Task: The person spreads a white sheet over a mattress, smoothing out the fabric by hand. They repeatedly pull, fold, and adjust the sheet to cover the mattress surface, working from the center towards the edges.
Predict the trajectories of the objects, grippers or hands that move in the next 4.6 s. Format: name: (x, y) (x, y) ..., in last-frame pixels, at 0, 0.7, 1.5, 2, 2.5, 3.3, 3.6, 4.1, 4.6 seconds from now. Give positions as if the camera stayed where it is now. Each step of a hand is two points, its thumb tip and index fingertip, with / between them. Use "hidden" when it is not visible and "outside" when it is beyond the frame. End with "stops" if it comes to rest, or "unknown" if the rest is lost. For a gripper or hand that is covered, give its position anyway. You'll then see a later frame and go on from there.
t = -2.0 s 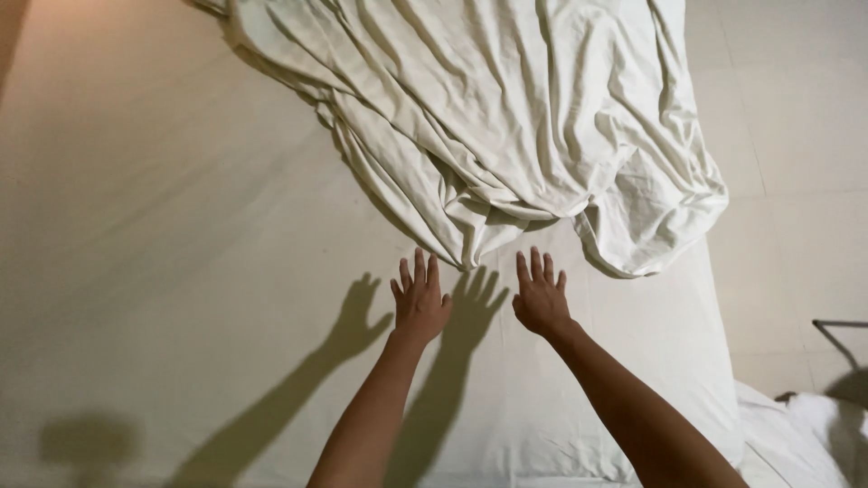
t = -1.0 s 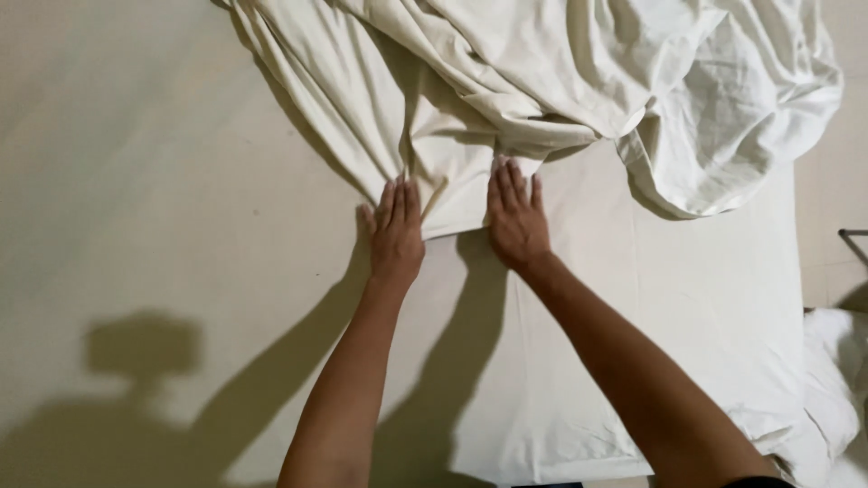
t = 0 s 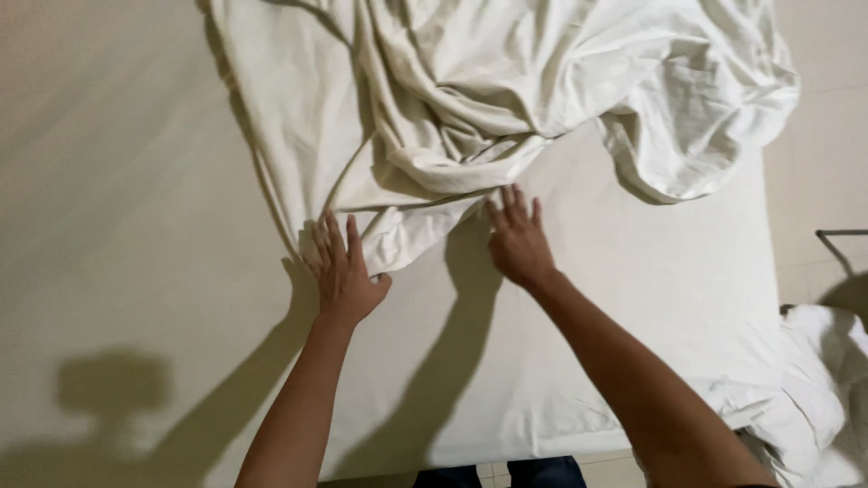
white bed sheet: (475, 88) (502, 79) (485, 100) (478, 126) (476, 166) (462, 189) (441, 213) (444, 204) (454, 242)
left hand: (384, 275)/(349, 218) (479, 181)/(474, 152) (447, 230)/(443, 203) (424, 291)/(419, 262) (413, 354)/(408, 322) (518, 325)/(447, 275) (499, 304)/(450, 270) (465, 282)/(451, 249) (457, 339)/(455, 307)
right hand: (495, 238)/(490, 198) (564, 151)/(553, 108) (519, 233)/(513, 197) (506, 298)/(504, 262) (494, 367)/(496, 333) (537, 249)/(535, 214) (516, 240)/(505, 217) (530, 261)/(517, 239) (526, 322)/(516, 302)

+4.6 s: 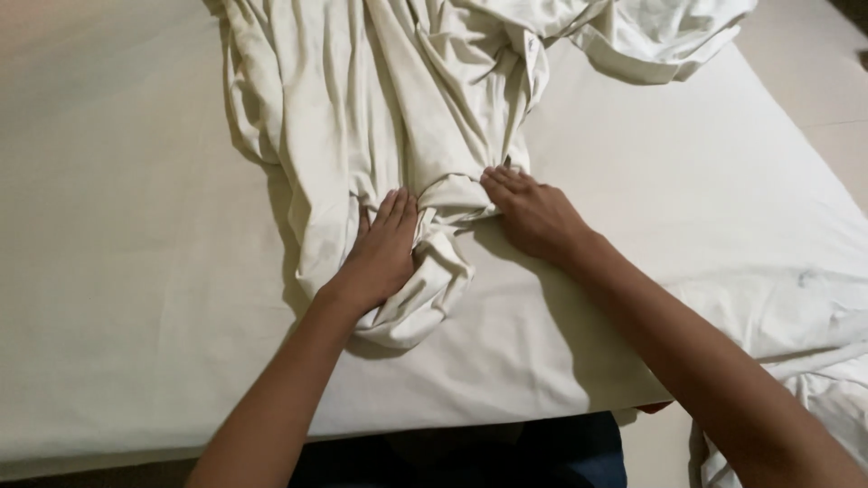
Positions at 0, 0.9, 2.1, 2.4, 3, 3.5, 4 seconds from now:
white bed sheet: (407, 95) (393, 98) (430, 102) (439, 93) (429, 113) (466, 136) (479, 130)
left hand: (415, 245)/(412, 196) (486, 156)/(469, 118) (489, 234)/(465, 173) (541, 206)/(504, 140) (494, 191)/(485, 156) (528, 258)/(531, 221) (601, 309)/(580, 218)
right hand: (502, 212)/(486, 176) (514, 114)/(500, 83) (558, 197)/(544, 142) (561, 135)/(541, 85) (573, 154)/(562, 119) (638, 229)/(626, 191) (670, 238)/(670, 169)

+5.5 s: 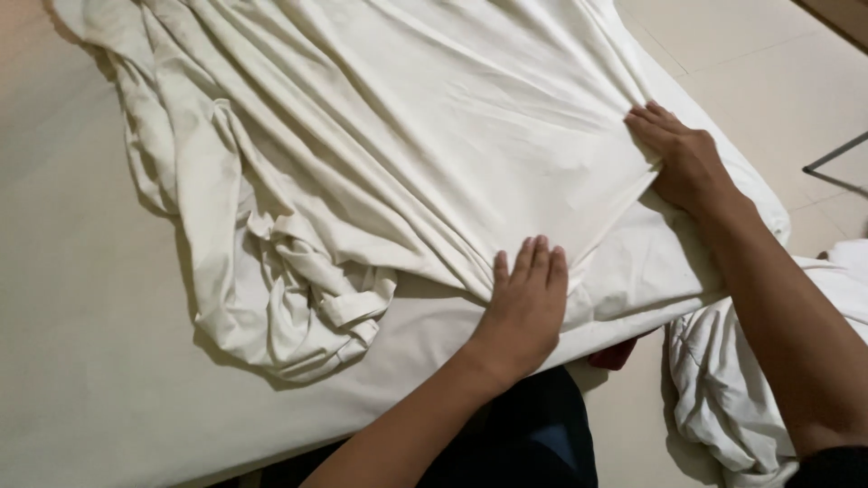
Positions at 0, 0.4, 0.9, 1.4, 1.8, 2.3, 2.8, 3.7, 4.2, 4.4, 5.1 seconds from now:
white bed sheet: (393, 142) (377, 145) (363, 142) (393, 171) (376, 181) (383, 170) (338, 192) (343, 190) (357, 190) (324, 207) (348, 179)
left hand: (546, 296)/(553, 247) (426, 286)/(418, 200) (357, 255)/(352, 211) (349, 322)/(353, 277) (369, 320)/(335, 247) (308, 308)/(303, 266) (282, 389)/(275, 317) (126, 373)/(102, 308) (166, 425)/(107, 340) (266, 401)/(205, 280) (344, 345)/(362, 274)
right hand: (630, 163)/(627, 116) (571, 224)/(577, 154) (515, 130)/(517, 116) unknown

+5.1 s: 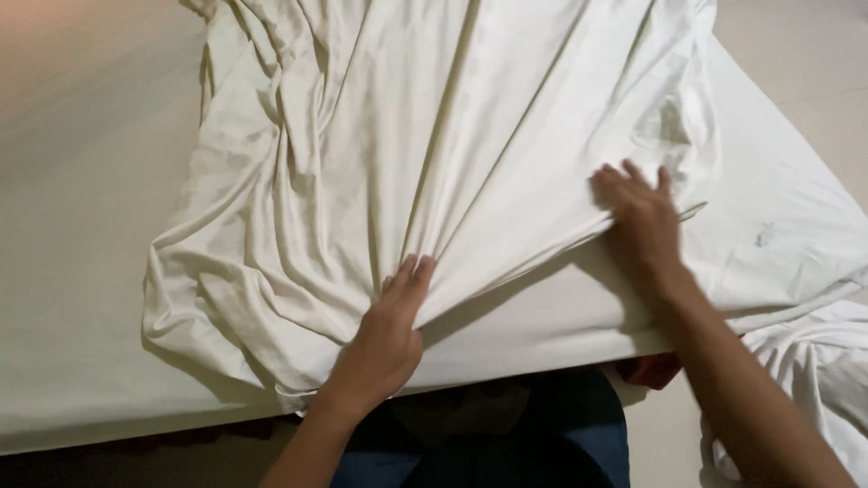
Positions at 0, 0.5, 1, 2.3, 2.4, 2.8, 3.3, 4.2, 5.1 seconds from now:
white bed sheet: (434, 163) (434, 165) (446, 170) (444, 185) (445, 187) (478, 169) (503, 107) (577, 170) (622, 106)
left hand: (406, 323)/(431, 257) (589, 288)/(567, 202) (656, 286)/(657, 238) (516, 364)/(505, 298) (556, 358)/(540, 283) (580, 275)/(573, 224) (643, 250)/(609, 176) (745, 314)/(734, 266) (832, 252)/(803, 211)
right hand: (597, 211)/(588, 177) (621, 222)/(598, 171) (655, 244)/(644, 205) (606, 323)/(586, 276) (608, 303)/(590, 256) (603, 263)/(593, 219) (644, 196)/(634, 156) (789, 259)/(753, 225) (771, 149)/(770, 124)

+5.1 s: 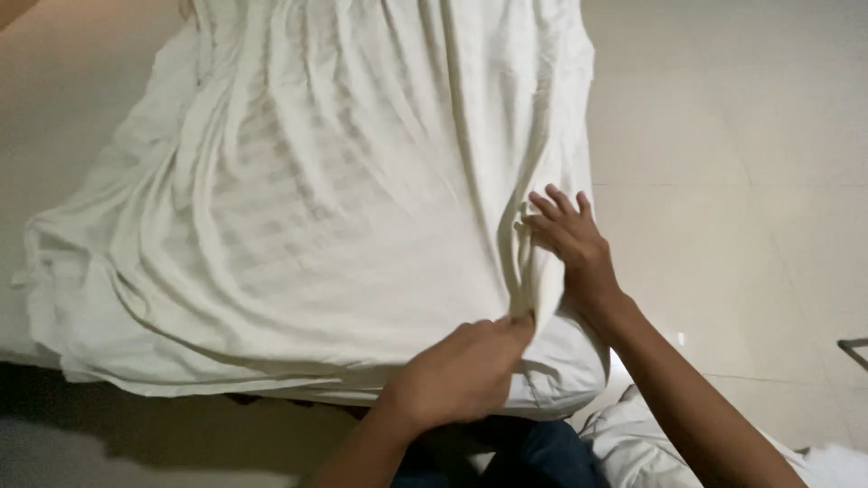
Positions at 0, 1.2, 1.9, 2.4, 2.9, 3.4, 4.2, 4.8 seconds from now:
white bed sheet: (353, 183) (382, 200) (325, 221) (329, 214) (335, 219) (345, 211) (348, 134) (285, 144)
left hand: (491, 361)/(514, 315) (474, 384)/(472, 321) (428, 443)/(440, 366) (333, 392)/(326, 352) (333, 330)/(321, 279) (265, 271)/(235, 239) (257, 210)/(235, 187) (169, 244)/(149, 223)
right hand: (529, 246)/(520, 223) (516, 408)/(493, 340) (487, 422)/(461, 365) (401, 403)/(366, 363) (388, 295)/(382, 247) (425, 247)/(441, 205) (442, 204)/(451, 170) (442, 218)/(455, 193)

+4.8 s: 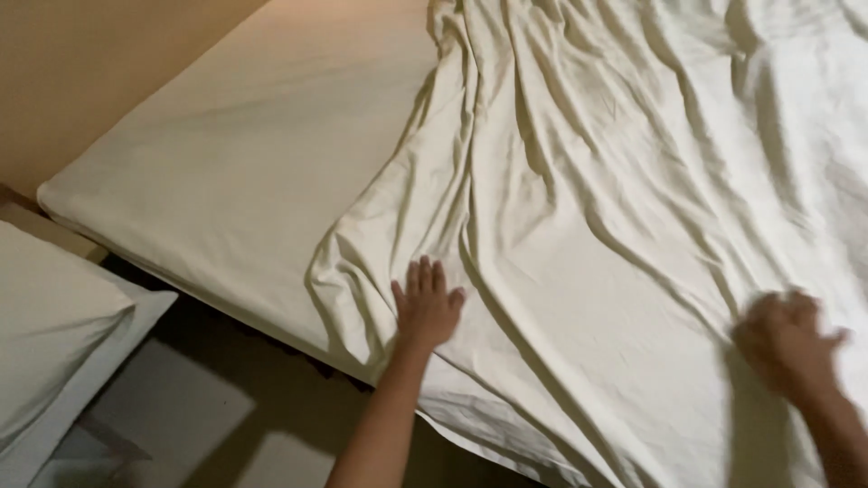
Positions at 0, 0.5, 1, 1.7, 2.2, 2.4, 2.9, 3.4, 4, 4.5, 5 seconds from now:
white bed sheet: (617, 230) (623, 204) (612, 171) (535, 191) (558, 138) (551, 126) (513, 146) (529, 135) (517, 136) (507, 138) (503, 149)
left hand: (464, 288)/(439, 258) (525, 276)/(513, 241) (457, 250)/(440, 219) (403, 250)/(396, 219) (447, 221)/(441, 191) (430, 213)/(425, 183) (386, 216)/(388, 190) (419, 195)/(424, 170) (391, 159)/(374, 139) (413, 150)/(430, 166) (382, 148)/(398, 166)
right hand: (732, 333)/(749, 309) (534, 266)/(548, 233) (531, 265)/(545, 234) (452, 255)/(475, 222) (457, 220)/(480, 187) (453, 214)/(477, 182) (452, 214)/(478, 186) (448, 208)/(473, 183) (409, 178)/(437, 155) (409, 185)/(432, 162) (401, 174)/(429, 157)

